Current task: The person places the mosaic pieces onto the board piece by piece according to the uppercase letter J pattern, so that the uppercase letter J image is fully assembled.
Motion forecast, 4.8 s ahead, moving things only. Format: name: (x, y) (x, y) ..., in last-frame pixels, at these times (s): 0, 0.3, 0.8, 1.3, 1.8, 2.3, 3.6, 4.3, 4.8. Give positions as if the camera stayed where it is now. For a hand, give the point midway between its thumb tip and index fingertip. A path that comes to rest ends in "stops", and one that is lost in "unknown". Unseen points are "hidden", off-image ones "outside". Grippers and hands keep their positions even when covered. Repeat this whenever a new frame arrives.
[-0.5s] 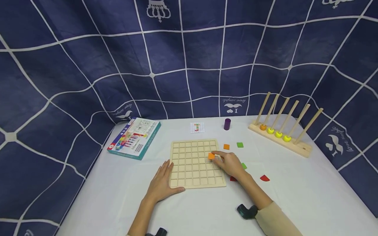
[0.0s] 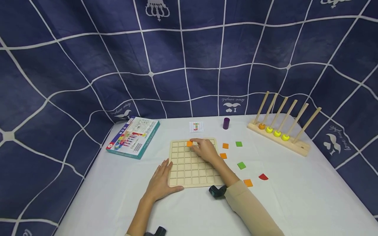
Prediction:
green square tile: (239, 144) (239, 144) (239, 144) (239, 144) (239, 144) (239, 144) (225, 143) (200, 147) (194, 148)
right hand: (188, 145) (185, 148) (185, 149) (188, 148) (212, 145) (238, 141) (224, 144) (199, 148) (193, 149)

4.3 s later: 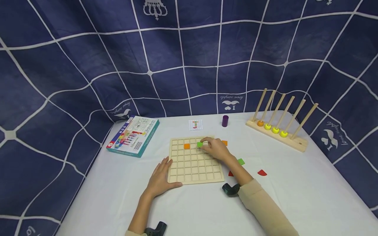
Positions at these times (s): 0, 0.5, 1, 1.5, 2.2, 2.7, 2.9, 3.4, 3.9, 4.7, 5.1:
orange square tile: (225, 143) (225, 143) (225, 143) (225, 143) (225, 143) (223, 143) (216, 142) (199, 144) stops
right hand: (199, 146) (192, 147) (191, 147) (196, 143) (225, 143) (224, 144) (217, 143) (199, 144) (198, 146) (215, 146) (223, 153)

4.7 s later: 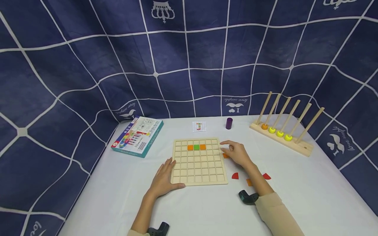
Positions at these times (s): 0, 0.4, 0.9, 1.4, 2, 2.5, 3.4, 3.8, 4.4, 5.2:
orange square tile: (226, 155) (226, 155) (227, 152) (208, 149) (201, 152) stops
green square tile: (244, 165) (244, 165) (244, 165) (244, 165) (244, 165) (244, 165) (244, 165) (244, 164) (241, 160) (202, 157)
right hand: (219, 148) (226, 155) (227, 154) (208, 149) (200, 154) (200, 153) (241, 161) (245, 168) (243, 162) (202, 157)

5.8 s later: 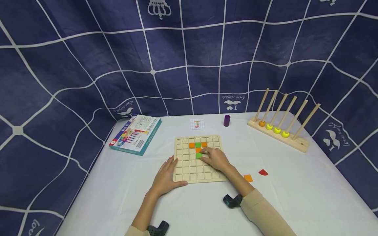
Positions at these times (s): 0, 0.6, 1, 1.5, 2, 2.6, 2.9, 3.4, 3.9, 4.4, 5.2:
orange square tile: (248, 178) (248, 178) (248, 178) (248, 178) (244, 167) (216, 158) (203, 160) (199, 161) stops
right hand: (198, 157) (221, 158) (242, 169) (248, 182) (245, 170) (215, 161) (202, 163) (198, 164) (198, 164) (227, 164) (263, 174)

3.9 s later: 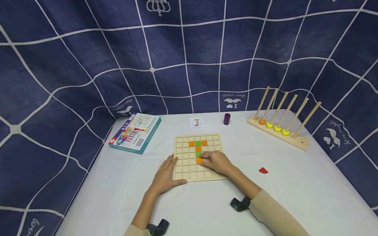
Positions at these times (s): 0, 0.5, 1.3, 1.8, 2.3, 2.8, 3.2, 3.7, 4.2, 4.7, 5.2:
red quarter-circle tile: (263, 170) (263, 170) (263, 170) (261, 166) (234, 159) (203, 164) (200, 166) stops
red quarter-circle tile: (233, 171) (233, 171) (233, 171) (233, 171) (233, 171) hidden hidden hidden hidden (233, 170) (241, 160)
right hand: (198, 163) (227, 163) (263, 172) (260, 170) (233, 163) (201, 168) (197, 169) (196, 170) (211, 167) (231, 174) (241, 162)

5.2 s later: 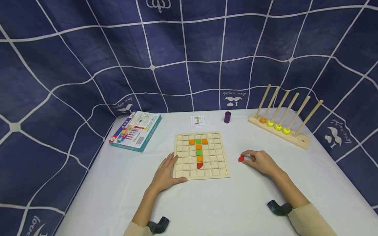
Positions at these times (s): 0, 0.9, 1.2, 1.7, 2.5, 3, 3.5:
red quarter-circle tile: (242, 159) (240, 158) (240, 159) (241, 160) (216, 158) (193, 165) (193, 165)
right hand: (242, 161) (242, 160) (239, 162) (240, 162) (216, 161) (191, 168) (191, 168)

